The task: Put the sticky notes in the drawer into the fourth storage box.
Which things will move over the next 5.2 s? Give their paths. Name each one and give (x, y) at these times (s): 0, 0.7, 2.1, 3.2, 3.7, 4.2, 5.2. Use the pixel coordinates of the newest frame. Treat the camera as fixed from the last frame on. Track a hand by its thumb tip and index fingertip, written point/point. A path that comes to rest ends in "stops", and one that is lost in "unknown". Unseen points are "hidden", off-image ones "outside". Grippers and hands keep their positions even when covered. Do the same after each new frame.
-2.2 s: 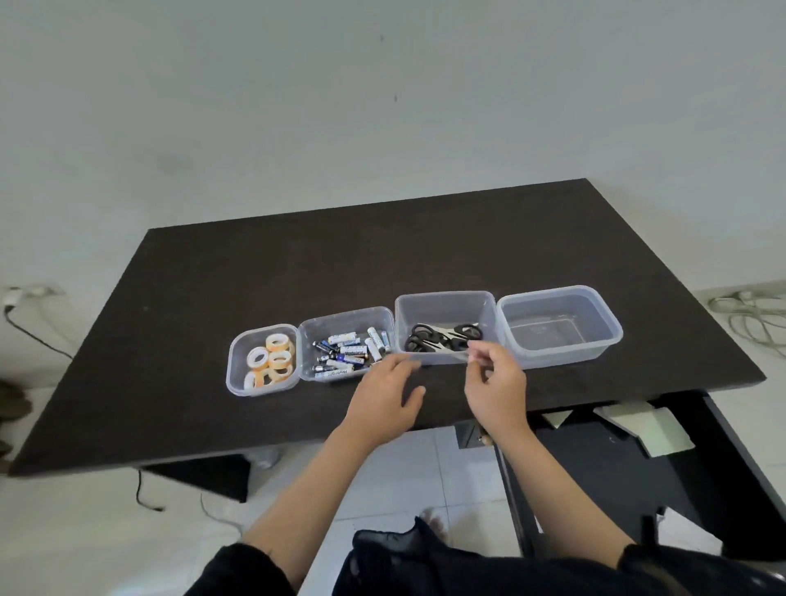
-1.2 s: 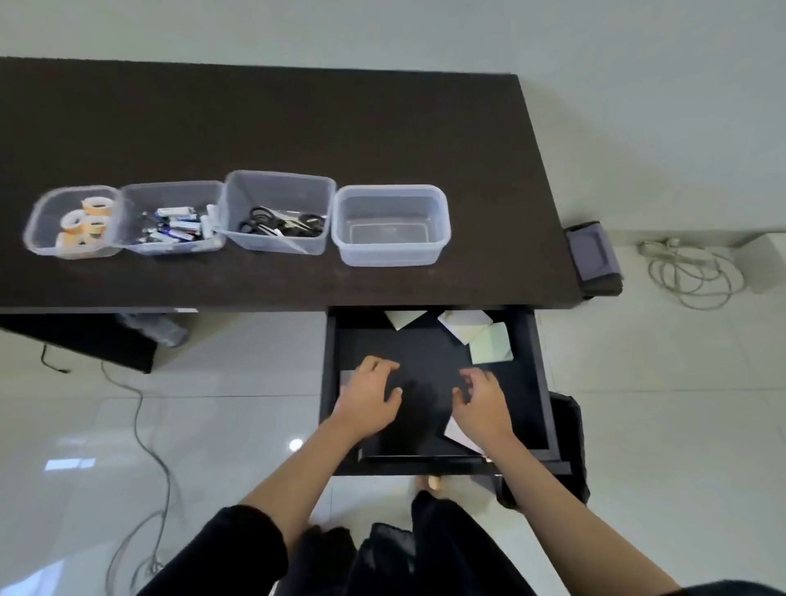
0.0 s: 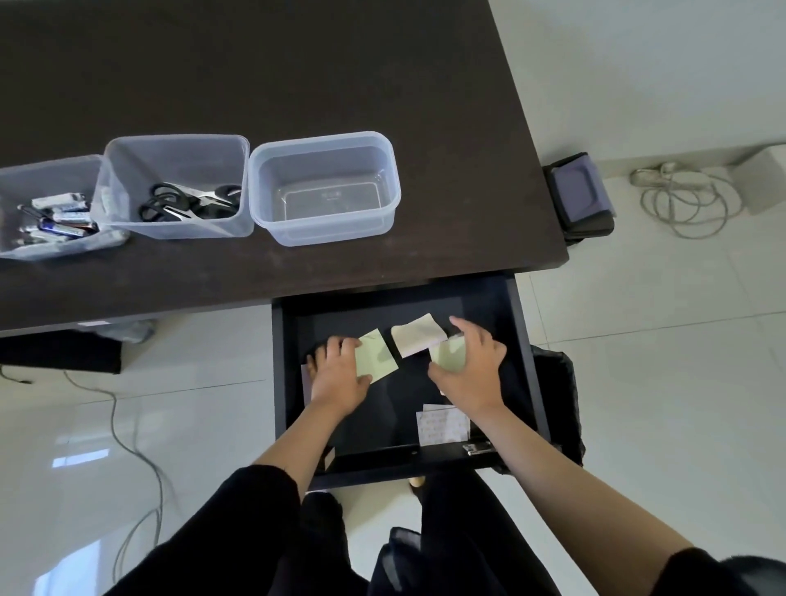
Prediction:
light green sticky note pad: (375, 356) (378, 361) (400, 370) (362, 404) (364, 400) (368, 404) (370, 395)
light green sticky note pad: (450, 354) (440, 379) (408, 404) (376, 430) (383, 429) (395, 428) (401, 404)
pale yellow sticky note pad: (418, 334) (418, 334) (418, 334) (415, 344) (413, 381) (406, 379) (392, 362)
left hand: (368, 376)/(356, 343) (371, 357)/(352, 337) (395, 391)/(392, 355) (351, 437)/(346, 385) (359, 430)/(365, 377) (368, 422)/(369, 366) (386, 412)/(364, 369)
right hand: (432, 367)/(450, 320) (435, 346)/(430, 359) (405, 362)/(414, 324) (428, 357)/(435, 339) (399, 343)/(392, 318) (399, 346)/(415, 315) (395, 358)/(402, 310)

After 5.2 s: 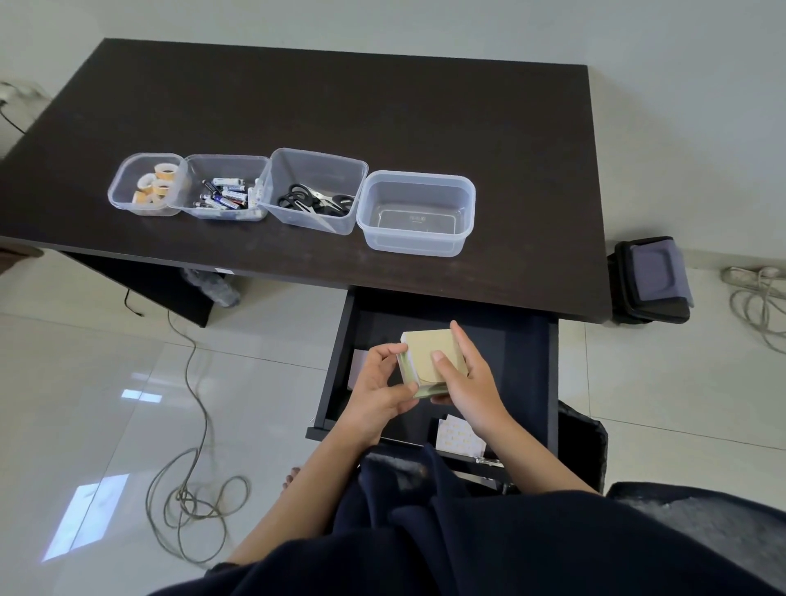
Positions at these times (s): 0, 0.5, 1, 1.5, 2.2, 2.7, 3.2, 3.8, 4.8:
light green sticky note pad: (409, 375) (411, 410) (390, 420) (393, 426) (407, 414) (403, 411) (406, 403) (403, 407) (393, 444)
light green sticky note pad: (431, 391) (417, 415) (395, 425) (398, 431) (409, 420) (406, 417) (409, 408) (406, 412) (395, 451)
pale yellow sticky note pad: (432, 355) (410, 379) (388, 394) (391, 400) (385, 388) (378, 384) (427, 372) (424, 374) (410, 410)
purple sticky note pad: (459, 439) (459, 439) (455, 438) (455, 422) (409, 373) (402, 372) (402, 367) (396, 371) (384, 410)
pink sticky note pad: hidden hidden hidden (461, 443) (461, 443) (461, 443) (461, 443) (461, 443) (452, 429)
left hand: (419, 387)/(410, 351) (401, 389)/(396, 371) (375, 402)/(368, 381) (376, 408)/(372, 388) (390, 393)/(391, 365) (386, 394)/(383, 357) (388, 384)/(378, 342) (394, 388)/(391, 353) (377, 419)/(370, 385)
right hand: (436, 352)/(452, 318) (430, 366)/(428, 345) (455, 435)/(457, 421) (459, 425)/(461, 422) (434, 381)/(420, 372) (419, 363)/(419, 354) (412, 373)/(412, 337) (405, 380)/(407, 343) (462, 434)/(457, 432)

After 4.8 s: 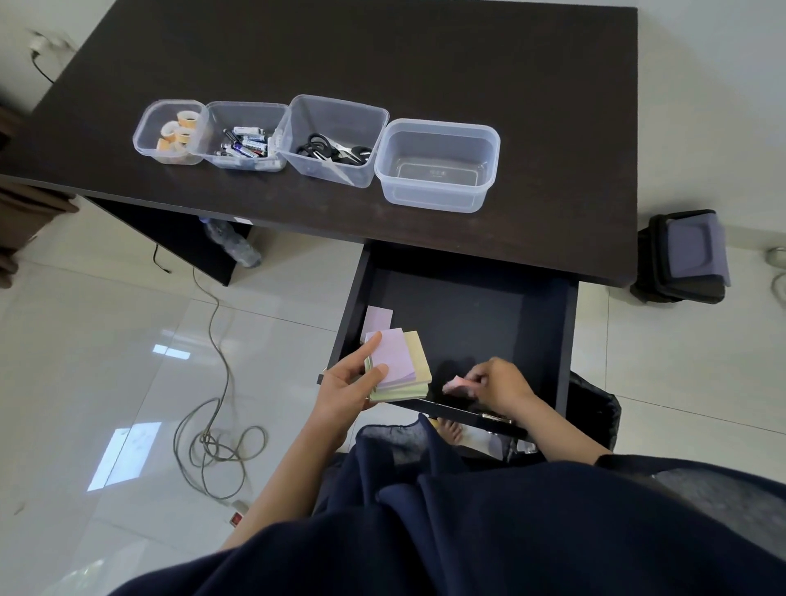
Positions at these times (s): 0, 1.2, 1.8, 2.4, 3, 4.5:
light green sticky note pad: (399, 391) (398, 382) (387, 378) (324, 373) (283, 385) (425, 323)
light green sticky note pad: (400, 397) (400, 387) (388, 382) (326, 378) (284, 390) (426, 328)
pale yellow sticky note pad: (418, 359) (420, 357) (404, 336) (339, 339) (299, 354) (455, 291)
purple sticky note pad: (392, 356) (377, 355) (382, 369) (295, 355) (253, 366) hidden
pink sticky note pad: (459, 385) (395, 340) (373, 335) (305, 335) (267, 350) (404, 284)
purple sticky note pad: (377, 321) (377, 321) (377, 321) (371, 324) (377, 329) (430, 277)
left hand: (385, 366)/(380, 333) (384, 362)/(375, 318) (372, 352)/(367, 320) (316, 357)/(309, 326) (274, 375)/(264, 340) (416, 307)/(407, 261)
right hand: (469, 391)/(465, 389) (409, 342)/(417, 328) (387, 340)/(393, 325) (375, 319)/(383, 310) (372, 343)/(389, 317) (428, 278)/(442, 256)

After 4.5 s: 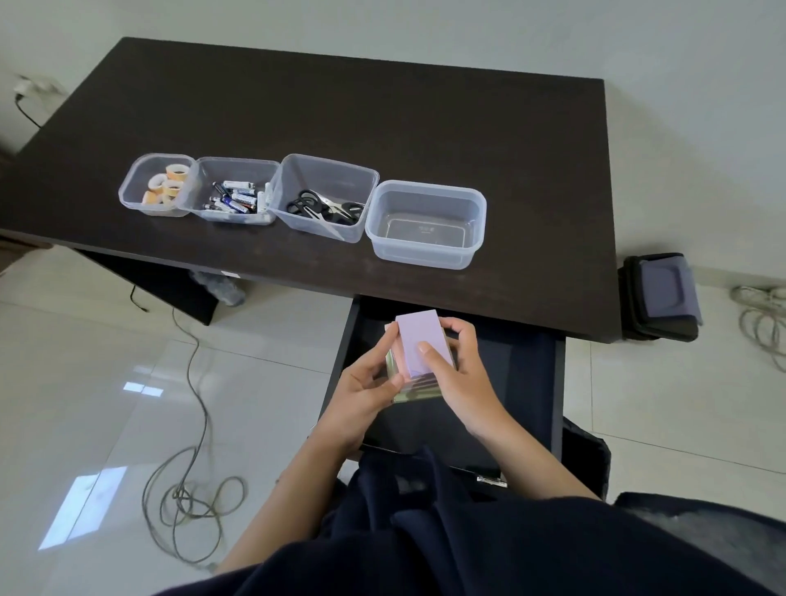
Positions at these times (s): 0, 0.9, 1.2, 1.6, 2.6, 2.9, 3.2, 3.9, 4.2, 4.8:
light green sticky note pad: (420, 392) (357, 279) (381, 220) (398, 232) hidden hidden hidden hidden hidden hidden
pale yellow sticky note pad: (450, 359) (407, 249) (394, 214) (407, 211) (412, 231) (415, 232) (413, 234) (410, 226) stops
purple sticky note pad: (424, 342) (371, 237) (397, 174) (396, 192) (396, 216) (399, 218) (399, 216) (392, 209) stops
left hand: (412, 378)/(400, 326) (346, 267)/(352, 206) (368, 195)/(368, 152) (369, 215)/(375, 194) (371, 220)/(372, 196) stops
right hand: (422, 345)/(435, 321) (356, 235)/(385, 216) (385, 170)/(412, 168) (384, 193)/(412, 183) (409, 219)/(416, 231) (416, 221)/(413, 225) (413, 211)/(411, 220) (409, 206)/(403, 216) (401, 208)/(409, 205) (407, 207)/(417, 185)

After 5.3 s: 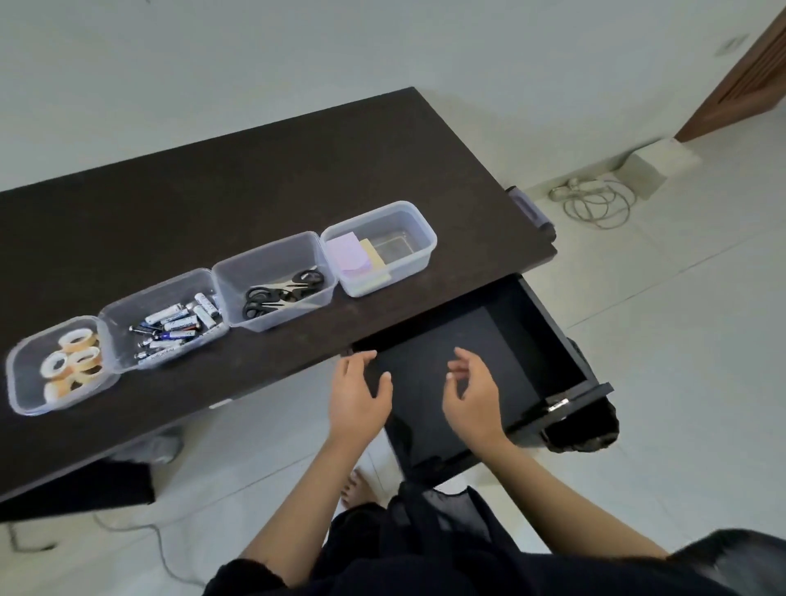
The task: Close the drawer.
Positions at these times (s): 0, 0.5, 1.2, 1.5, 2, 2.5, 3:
black desk drawer: (473, 381) (465, 377) (473, 371) (463, 352) (447, 328) (417, 337) hidden
left hand: (386, 371)/(374, 352) (448, 483)/(403, 456) (431, 481)/(397, 457) (416, 438)/(382, 419) (381, 370)/(326, 359) (375, 346)/(329, 357) (382, 345)/(332, 357)
right hand: (450, 374)/(454, 350) (492, 458)/(552, 427) (493, 444)/(558, 414) (471, 403)/(531, 374) (436, 345)/(493, 319) (423, 326)/(481, 300) (425, 318)/(458, 297)

